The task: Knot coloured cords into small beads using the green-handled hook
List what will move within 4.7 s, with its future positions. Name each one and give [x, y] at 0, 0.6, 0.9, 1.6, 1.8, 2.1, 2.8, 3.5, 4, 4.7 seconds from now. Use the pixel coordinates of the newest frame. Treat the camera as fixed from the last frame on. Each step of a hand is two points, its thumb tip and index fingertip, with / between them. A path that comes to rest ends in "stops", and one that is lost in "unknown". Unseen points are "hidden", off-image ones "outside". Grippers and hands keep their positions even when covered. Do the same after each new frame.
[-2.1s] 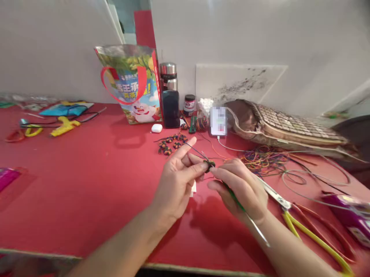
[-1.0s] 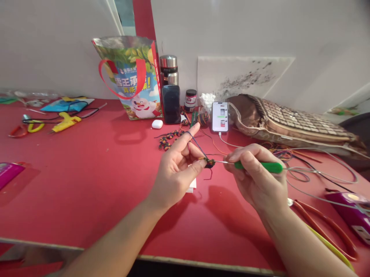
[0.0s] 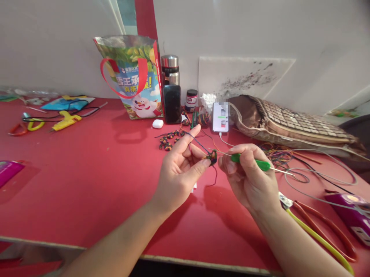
green-handled hook: [250, 162] [257, 164] [263, 165] [251, 187] [249, 189] [239, 195] [268, 170] [254, 167] [247, 163] [243, 161]
knotted cord bead with trailing cord: [212, 158] [215, 167] [216, 167] [213, 163] [213, 166] [215, 164] [214, 167] [213, 168] [212, 154] [210, 157]
left hand: [214, 158]/[203, 125] [218, 164]/[218, 132] [218, 165]/[219, 129] [216, 158]/[196, 124] [221, 163]/[200, 128] [219, 159]/[196, 121] [217, 163]/[206, 122] [223, 166]/[210, 130] [218, 157]/[208, 133] [217, 156]/[206, 132]
right hand: [244, 150]/[233, 154] [243, 152]/[236, 164] [246, 152]/[239, 165] [218, 181]/[216, 172] [216, 179]/[214, 170] [215, 177]/[210, 169] [243, 160]/[238, 168] [241, 156]/[232, 163] [233, 152]/[227, 155] [232, 151]/[221, 150]

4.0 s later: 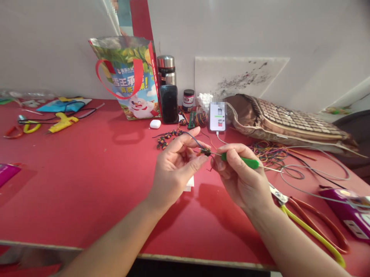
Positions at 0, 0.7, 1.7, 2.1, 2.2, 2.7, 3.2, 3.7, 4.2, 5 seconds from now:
green-handled hook: [240, 160] [236, 159] [230, 165] [226, 172] [226, 169] [232, 167] [242, 165] [257, 165] [236, 162] [237, 159]
knotted cord bead with trailing cord: [206, 152] [205, 155] [202, 155] [203, 157] [202, 157] [201, 157] [198, 157] [204, 170] [206, 162] [211, 157]
left hand: [212, 155]/[203, 132] [211, 154]/[201, 131] [213, 155]/[199, 129] [208, 155]/[201, 133] [208, 156]/[200, 132] [209, 158]/[200, 131] [208, 158]/[199, 129] [212, 171]/[215, 142] [217, 165]/[212, 136] [215, 161]/[207, 137]
right hand: [227, 150]/[222, 153] [225, 149]/[215, 149] [218, 161]/[206, 148] [211, 169]/[206, 147] [215, 168]/[209, 147] [224, 164]/[214, 152] [232, 162]/[223, 155] [250, 159]/[238, 160] [231, 155]/[220, 154] [227, 154]/[218, 146]

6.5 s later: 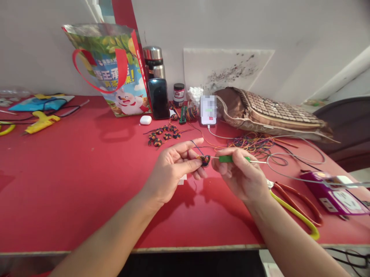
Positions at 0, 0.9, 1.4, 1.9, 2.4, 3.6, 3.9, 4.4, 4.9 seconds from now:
green-handled hook: [234, 159] [243, 161] [243, 160] [242, 160] [243, 160] [238, 163] [238, 164] [231, 167] [237, 165]
left hand: [210, 160]/[206, 141] [208, 165]/[207, 140] [207, 165]/[209, 140] [206, 166]/[211, 141] [209, 161]/[213, 152] [214, 159]/[204, 137] [218, 166]/[206, 136] [219, 166]/[204, 135] [216, 164]/[203, 134]
right hand: [235, 152]/[220, 154] [236, 150]/[229, 156] [237, 148]/[229, 155] [235, 149]/[228, 156] [237, 149]/[231, 155] [231, 155]/[223, 156] [228, 159]/[222, 158] [218, 163]/[211, 155] [226, 158]/[217, 157]

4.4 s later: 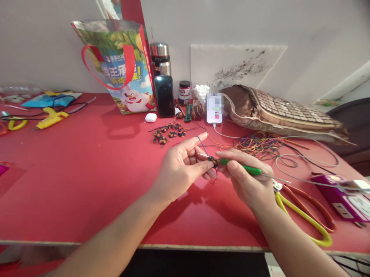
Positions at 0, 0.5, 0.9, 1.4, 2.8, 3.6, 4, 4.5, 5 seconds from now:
green-handled hook: [240, 166] [247, 164] [250, 164] [251, 166] [251, 167] [248, 178] [246, 181] [246, 185] [244, 187]
knotted cord bead with trailing cord: [212, 162] [212, 160] [210, 159] [209, 157] [209, 158] [205, 160] stops
left hand: [227, 165]/[211, 132] [224, 162]/[210, 132] [217, 157]/[207, 130] [214, 154]/[203, 129] [212, 155]/[208, 129] [207, 152]/[207, 132] [208, 148]/[207, 131] [207, 149]/[208, 131] [203, 153]/[208, 132]
right hand: [225, 162]/[219, 153] [235, 157]/[225, 155] [238, 157]/[228, 157] [234, 158]/[226, 159] [237, 160]/[228, 158] [220, 173]/[217, 166] [219, 174]/[215, 166] [220, 174]/[211, 169] [218, 175]/[207, 171]

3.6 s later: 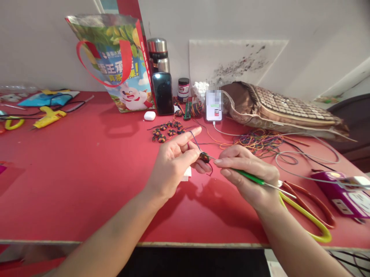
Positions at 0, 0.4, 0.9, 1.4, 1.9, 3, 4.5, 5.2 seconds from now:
green-handled hook: [247, 175] [246, 178] [246, 182] [244, 185] [253, 177] [246, 167] [243, 165] [239, 151]
knotted cord bead with trailing cord: [205, 158] [205, 157] [204, 157] [203, 158] [207, 154] [212, 152] [211, 155] [216, 157]
left hand: [206, 149]/[206, 129] [207, 146]/[206, 128] [206, 146]/[207, 128] [203, 150]/[207, 130] [218, 158]/[209, 123] [223, 150]/[212, 120] [222, 158]/[206, 121] [220, 158]/[214, 128]
right hand: [219, 170]/[216, 163] [219, 172]/[214, 164] [220, 172]/[210, 167] [217, 173]/[206, 169] [222, 166]/[212, 152] [223, 157]/[211, 147] [225, 157]/[214, 148] [239, 138]/[217, 149]

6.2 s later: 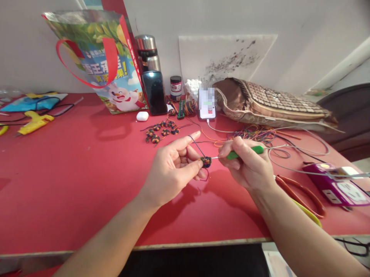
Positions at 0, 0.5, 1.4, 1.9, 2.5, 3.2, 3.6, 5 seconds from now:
green-handled hook: [245, 152] [246, 154] [246, 156] [244, 157] [242, 162] [231, 171] [215, 186] hidden
knotted cord bead with trailing cord: [206, 162] [204, 158] [202, 158] [203, 159] [201, 158] [197, 154] [200, 152] [201, 164]
left hand: [210, 161]/[203, 133] [208, 157]/[202, 130] [205, 156]/[199, 127] [204, 161]/[202, 129] [195, 159]/[211, 135] [202, 152]/[195, 130] [202, 148]/[192, 121] [201, 165]/[214, 163]
right hand: [234, 138]/[222, 157] [233, 138]/[221, 155] [233, 140]/[221, 155] [228, 143]/[216, 158] [218, 149]/[211, 162] [208, 166]/[197, 158] [200, 172]/[193, 154] unknown

